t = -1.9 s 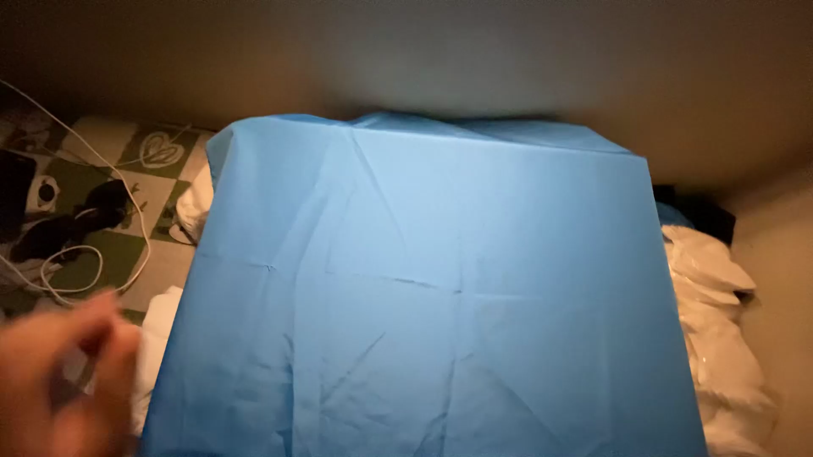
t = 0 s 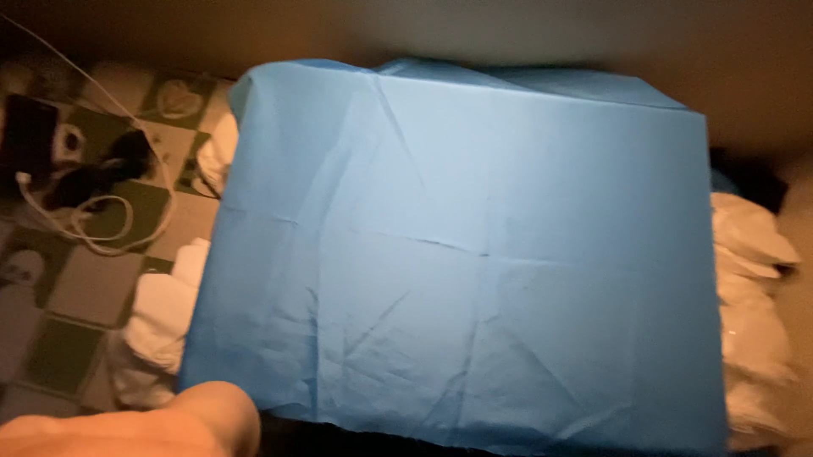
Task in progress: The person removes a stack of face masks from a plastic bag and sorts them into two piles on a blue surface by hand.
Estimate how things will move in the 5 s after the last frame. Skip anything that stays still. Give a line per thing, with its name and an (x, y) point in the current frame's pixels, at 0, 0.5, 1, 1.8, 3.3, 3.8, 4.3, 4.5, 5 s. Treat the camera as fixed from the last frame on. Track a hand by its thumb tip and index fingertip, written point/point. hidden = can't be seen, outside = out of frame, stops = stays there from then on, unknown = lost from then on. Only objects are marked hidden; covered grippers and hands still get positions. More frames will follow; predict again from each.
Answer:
clear plastic bag: hidden hidden hidden hidden (573, 268) (561, 236) (491, 124) (376, 181) (301, 269)
stack of white face masks: hidden hidden hidden hidden (549, 266) (516, 259) (497, 274) (515, 280) (531, 281)

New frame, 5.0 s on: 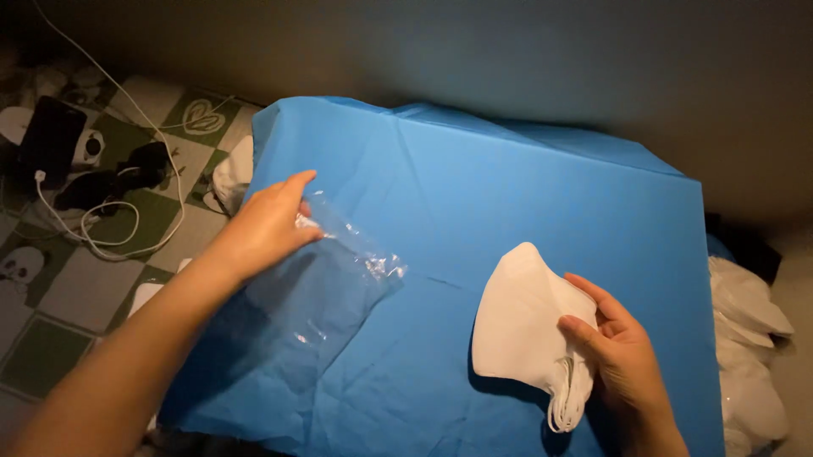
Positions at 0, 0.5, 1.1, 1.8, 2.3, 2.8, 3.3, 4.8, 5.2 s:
clear plastic bag: (311, 289) (320, 292) (333, 296) (306, 282) stops
stack of white face masks: (531, 321) (528, 319) (530, 323) (539, 320) (634, 289) (640, 260) stops
left hand: (321, 233)/(312, 171) (256, 116)/(262, 92) (365, 252)/(369, 201) (434, 219)/(427, 183) (434, 234)/(446, 234) (440, 251)/(444, 256) (446, 265)/(447, 274) (431, 249)/(445, 229) (430, 249)/(438, 237)
right hand: (562, 318)/(567, 277) (559, 316)/(565, 274) (568, 319)/(571, 277) (572, 317)/(577, 277) (660, 286)/(679, 247) (616, 305)/(626, 279) (612, 308)/(631, 283) (529, 282)/(526, 253) (530, 292)/(515, 263)

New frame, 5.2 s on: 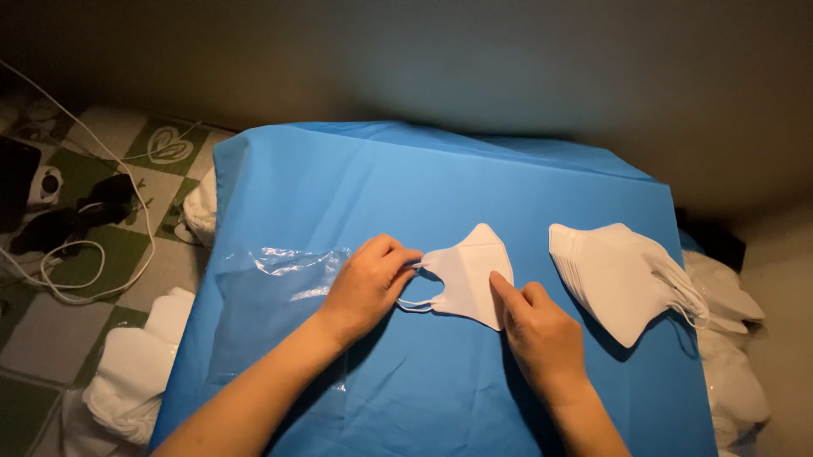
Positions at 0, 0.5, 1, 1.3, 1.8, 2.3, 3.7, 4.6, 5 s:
white folded face mask: hidden hidden hidden hidden (554, 306) (484, 278) (477, 285) stops
left hand: (411, 270)/(418, 258) (415, 268)/(421, 263) (402, 248)/(412, 245) (376, 228)/(390, 223) (408, 320)/(430, 224) (417, 268)/(427, 247) (410, 255)/(415, 242) (403, 255)/(414, 244) (403, 255)/(414, 244)
right hand: (514, 305)/(497, 278) (503, 308)/(506, 295) (591, 318)/(613, 284) (602, 321)/(612, 291) (622, 354)/(607, 316) (517, 300)/(519, 269) (590, 321)/(615, 288) (626, 315)/(623, 308) (619, 317)/(622, 317)

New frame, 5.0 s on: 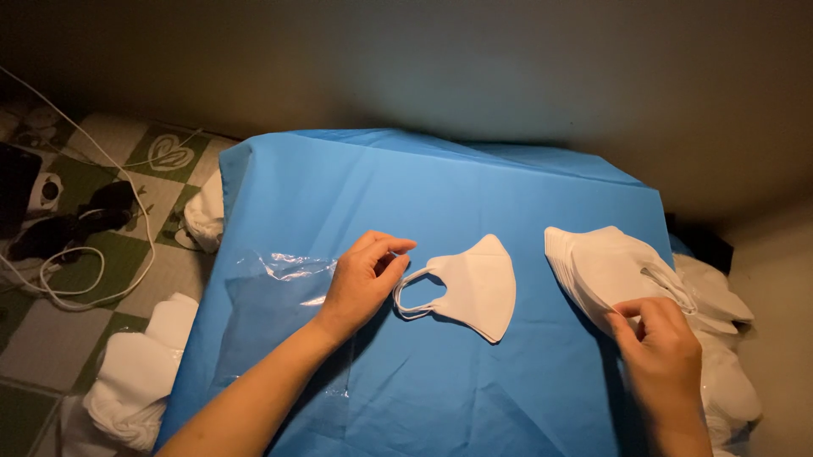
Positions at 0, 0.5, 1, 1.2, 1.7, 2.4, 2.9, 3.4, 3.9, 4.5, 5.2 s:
white folded face mask: (615, 272) (659, 287) (486, 300) (482, 287) (477, 283) (475, 284) (477, 285) (477, 285) hidden hidden hidden
white folded face mask: hidden hidden hidden hidden hidden hidden hidden (641, 281) (490, 287) (477, 282) (477, 285)
left hand: (403, 258)/(414, 247) (404, 257)/(417, 248) (399, 321)/(443, 246) (417, 302)/(441, 243) (417, 274)/(425, 254) (413, 279)/(420, 265) (412, 262)/(418, 250) (406, 260)/(415, 249) (432, 298)/(440, 250) (416, 278)/(425, 259) (420, 272)/(420, 253)
right hand: (612, 317)/(615, 317) (676, 314)/(677, 309) (528, 328)/(527, 309) (516, 313)/(530, 274) (510, 310)/(510, 282) (509, 309)/(508, 284) (588, 317)/(605, 290) (664, 312)/(661, 295) (535, 313)/(535, 283) (511, 302)/(508, 275) (557, 305)/(566, 277)

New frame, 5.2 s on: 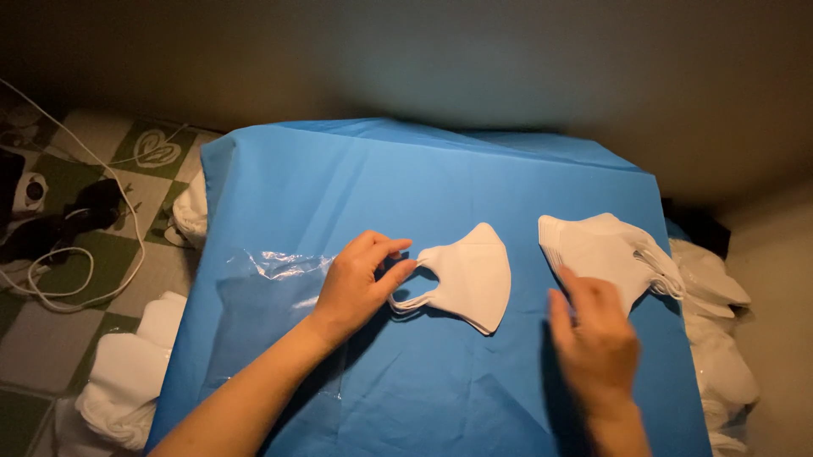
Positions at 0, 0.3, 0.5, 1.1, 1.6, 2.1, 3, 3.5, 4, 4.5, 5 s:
white folded face mask: hidden hidden hidden (606, 257) (640, 256) (484, 274) (470, 277) (471, 277) (471, 277) (471, 277) hidden
white folded face mask: hidden hidden hidden hidden hidden hidden hidden hidden (604, 259) (626, 260) (480, 273)
left hand: (411, 265)/(411, 246) (398, 250)/(408, 241) (385, 242)/(401, 236) (397, 252)/(412, 247) (396, 255)/(410, 244) (414, 270)/(421, 238) (402, 270)/(416, 260) (412, 273)/(410, 250) (405, 259)/(410, 247) (399, 263)/(413, 243) (413, 269)/(421, 239)
right hand: (552, 295)/(560, 267) (577, 303)/(597, 272) (580, 304)/(595, 272) (594, 298)/(601, 268) (648, 294)/(649, 280) (519, 291)/(533, 251) (505, 294)/(499, 272) (549, 295)/(557, 267) (582, 302)/(596, 272) (656, 305)/(651, 287) (522, 289)/(532, 252)

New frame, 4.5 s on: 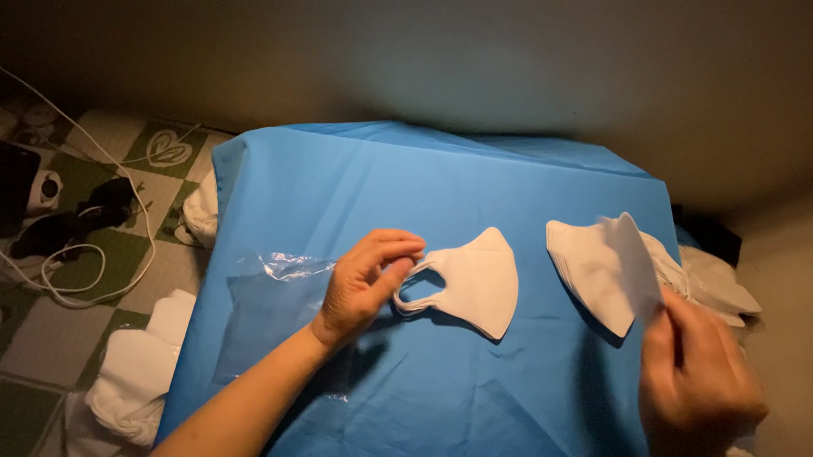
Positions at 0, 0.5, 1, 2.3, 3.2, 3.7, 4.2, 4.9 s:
white folded face mask: (634, 267) (487, 277) (476, 280) (476, 279) (476, 279) hidden hidden hidden
white folded face mask: hidden hidden hidden (610, 265) (509, 278) (474, 279) stops
left hand: (406, 266)/(420, 246) (419, 272)/(428, 242) (416, 269)/(423, 250) (391, 244)/(406, 237) (419, 295)/(414, 217) (413, 269)/(422, 248) (410, 274)/(422, 259) (399, 250)/(411, 244)
right hand: (664, 313)/(659, 294) (528, 294)/(539, 257) (510, 295)/(505, 271) (588, 308)/(600, 278) (566, 316)/(590, 266) (512, 299)/(509, 267) (510, 299)/(503, 271) (578, 307)/(601, 274)

